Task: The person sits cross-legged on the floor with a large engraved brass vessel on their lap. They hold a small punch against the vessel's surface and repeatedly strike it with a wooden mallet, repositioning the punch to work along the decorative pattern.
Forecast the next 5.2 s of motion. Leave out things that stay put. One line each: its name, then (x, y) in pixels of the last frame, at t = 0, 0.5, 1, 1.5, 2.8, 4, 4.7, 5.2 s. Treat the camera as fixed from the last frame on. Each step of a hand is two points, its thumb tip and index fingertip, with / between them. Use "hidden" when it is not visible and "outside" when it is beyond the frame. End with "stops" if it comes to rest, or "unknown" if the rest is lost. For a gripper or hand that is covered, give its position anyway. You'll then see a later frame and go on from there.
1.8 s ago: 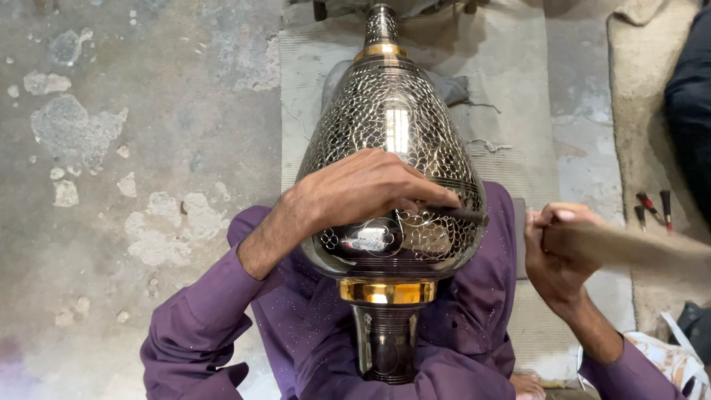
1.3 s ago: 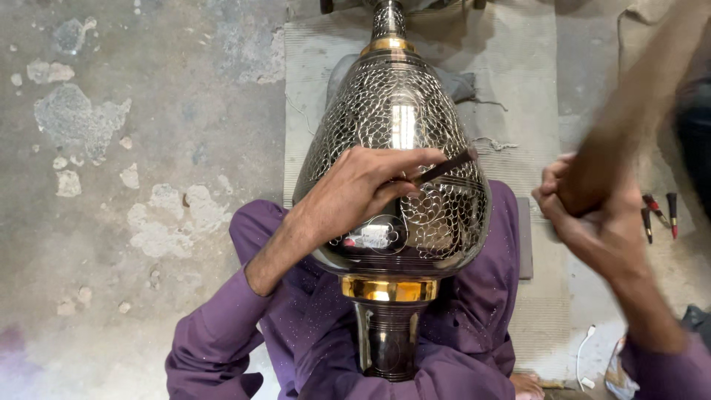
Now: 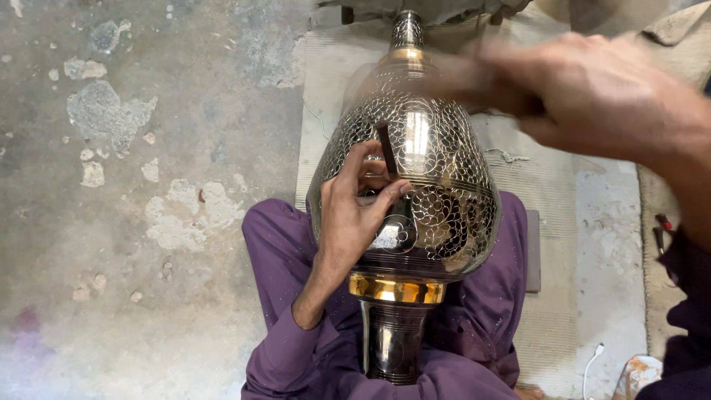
small dark metal punch: (388, 151) (430, 150) (436, 158) (449, 162) (435, 161) (421, 154) (427, 160) (440, 167)
flat wooden mallet: (444, 84) (469, 118) (498, 130) (503, 137) (557, 88) (456, 112) (471, 120) (486, 129)
left hand: (403, 182)/(384, 148) (424, 189)/(429, 144) (424, 189)/(439, 147) (426, 192)/(447, 153) (422, 194)/(435, 154) (418, 193)/(418, 149) (421, 195)/(426, 153) (424, 197)/(439, 154)
right hand: (496, 103)/(473, 45) (539, 160)/(527, 105) (570, 172)/(566, 110) (557, 180)/(564, 135) (542, 153)/(554, 105) (529, 145)/(498, 101) (562, 154)/(527, 97) (546, 164)/(550, 117)

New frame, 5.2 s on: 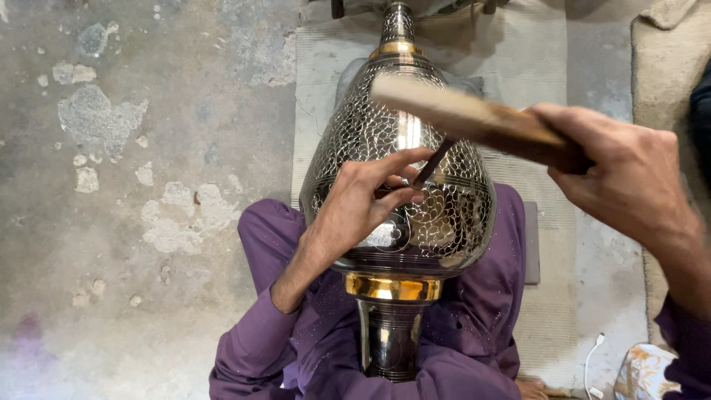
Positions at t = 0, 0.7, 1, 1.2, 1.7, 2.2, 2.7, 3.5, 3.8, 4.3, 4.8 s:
small dark metal punch: (433, 162) (454, 185) (426, 162) (403, 158) (373, 175) (404, 154) (408, 155) (421, 161) (435, 169) (462, 196) (415, 169)
flat wooden mallet: (480, 122) (510, 158) (506, 96) (457, 110) (419, 124) (452, 122) (458, 95) (510, 88) (581, 96) (638, 131) (560, 82)
left hand: (419, 193)/(432, 149) (418, 206)/(454, 178) (413, 196)/(423, 154) (405, 190)/(400, 152) (396, 196)/(374, 166) (413, 192)/(403, 148) (411, 191)/(406, 147) (416, 198)/(420, 152) (414, 199)/(430, 156) (425, 218)/(460, 188) (410, 196)/(416, 159)
right hand: (542, 155)/(544, 108) (550, 188)/(561, 161) (554, 148)/(562, 103) (552, 127)/(524, 86) (498, 117)/(457, 77) (526, 153)/(496, 101) (549, 130)/(511, 72) (551, 154)/(547, 99) (549, 170)/(559, 112) (547, 191)/(573, 151) (539, 145)/(536, 87)

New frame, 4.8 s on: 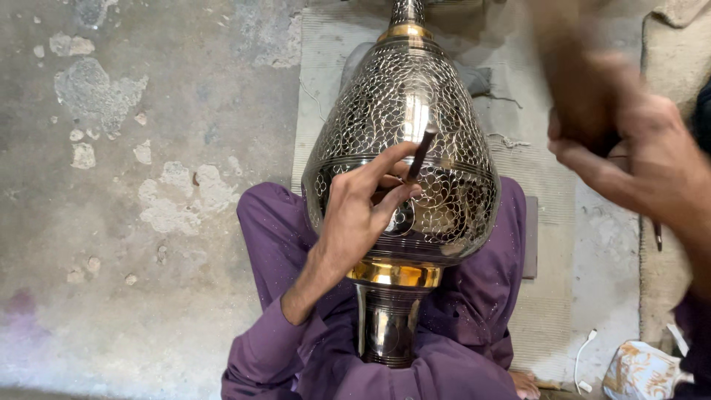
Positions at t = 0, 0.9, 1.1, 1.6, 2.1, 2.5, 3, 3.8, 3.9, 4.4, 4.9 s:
small dark metal punch: (420, 157) (401, 150) (414, 151) (419, 152) (423, 155) (425, 157) (441, 162) (461, 190) (457, 181) (407, 168) (390, 178)
flat wooden mallet: (572, 72) (464, 108) (472, 126) (519, 66) (559, 69) (478, 122) (495, 133) (591, 166) (578, 180) (533, 70) (463, 71)
left hand: (413, 184)/(421, 146) (412, 180)/(399, 140) (417, 188)/(412, 144) (415, 189)/(416, 148) (418, 189)/(423, 150) (418, 192)/(422, 149) (424, 195)/(435, 151) (423, 206)/(461, 179) (426, 205)/(451, 166) (411, 196)/(405, 160) (406, 201)/(388, 165)
right hand: (547, 136)/(548, 76) (571, 132)/(524, 75) (548, 150)/(514, 96) (564, 136)/(535, 74) (581, 142)/(583, 66) (568, 161)/(546, 103) (566, 182)/(558, 127) (560, 212)/(590, 173) (558, 208)/(587, 164) (548, 131)/(539, 70) (556, 134)/(521, 67)

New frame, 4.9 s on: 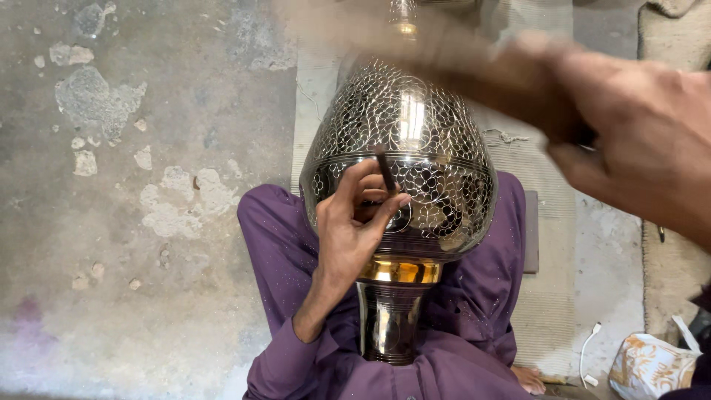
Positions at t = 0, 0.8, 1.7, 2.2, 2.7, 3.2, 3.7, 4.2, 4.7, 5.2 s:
small dark metal punch: (388, 176) (409, 158) (423, 162) (433, 162) (444, 167) (458, 181) (468, 215) (443, 180) (408, 167) (417, 164)
flat wooden mallet: (455, 67) (485, 141) (471, 125) (609, 99) (576, 120) (654, 125) (643, 235) (637, 123) (539, 74) (492, 121)
left hand: (404, 198)/(385, 163) (412, 192)/(406, 148) (416, 193)/(420, 149) (413, 192)/(428, 147) (422, 197)/(439, 150) (430, 204)/(459, 168) (428, 224)/(468, 204) (417, 206)/(435, 169) (409, 199)/(406, 162) (417, 190)/(417, 156)
right hand: (551, 126)/(513, 60) (568, 180)/(542, 129) (564, 167)/(540, 99) (573, 167)/(607, 117) (577, 179)/(587, 120) (559, 198)/(586, 163) (548, 227)/(587, 200) (559, 198)/(590, 157) (577, 143)/(556, 89) (587, 168)/(552, 105)

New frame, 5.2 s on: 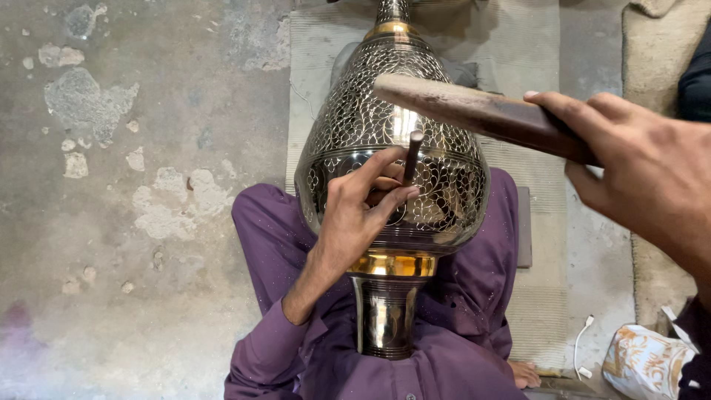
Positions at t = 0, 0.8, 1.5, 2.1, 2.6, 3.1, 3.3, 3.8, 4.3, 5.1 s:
small dark metal punch: (411, 160) (422, 162) (423, 164) (440, 174) (461, 191) (471, 231) (458, 242) (466, 212) (430, 173) (389, 178)
flat wooden mallet: (483, 117) (482, 103) (536, 97) (499, 144) (524, 179) (534, 238) (512, 272) (562, 209) (520, 133) (423, 139)
left hand: (412, 186)/(411, 152) (412, 192)/(418, 150) (410, 194)/(419, 155) (420, 198)/(438, 156) (428, 210)/(461, 179) (422, 208)/(468, 214) (425, 225)/(465, 227) (426, 216)/(463, 200) (412, 197)/(424, 157) (398, 197)/(384, 166)
right hand: (576, 162)/(542, 101) (557, 159)/(550, 91) (568, 154)/(560, 81) (569, 200)/(566, 140) (557, 224)/(579, 204) (530, 261)/(549, 245) (524, 262)/(544, 259) (556, 247)/(581, 229) (585, 195)/(596, 142) (536, 148)/(473, 96)

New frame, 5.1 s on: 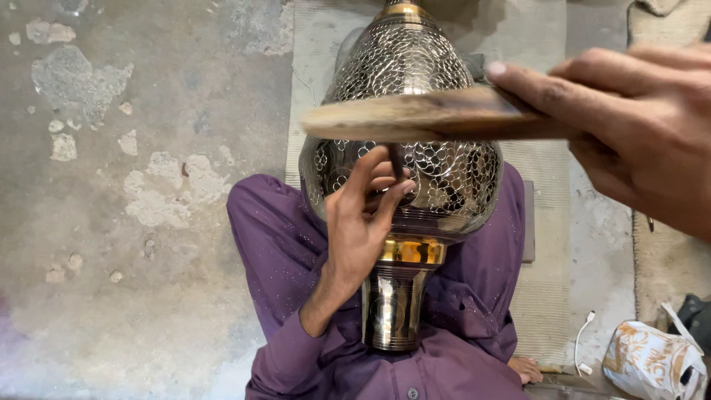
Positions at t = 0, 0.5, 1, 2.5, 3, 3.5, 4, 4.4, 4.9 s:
small dark metal punch: (398, 162) (398, 162) (453, 153) (478, 179) (471, 209) (474, 247) (482, 225) (472, 188) (440, 161)
flat wooden mallet: (439, 117) (468, 123) (506, 145) (598, 193) (537, 224) (530, 284) (637, 280) (553, 182) (627, 95)
left hand: (406, 182)/(393, 149) (411, 184)/(397, 151) (429, 184)/(448, 137) (441, 204)/(472, 169) (438, 202)/(479, 193) (438, 227)/(477, 229) (433, 207)/(481, 204) (425, 194)/(461, 174) (419, 189)/(432, 150)
right hand: (557, 127)/(496, 69) (600, 145)/(526, 80) (580, 187)/(561, 135) (565, 205)/(598, 191) (550, 239)/(565, 234) (522, 260)/(557, 260) (550, 247)/(576, 238) (587, 221)/(607, 204) (623, 164)/(631, 110)

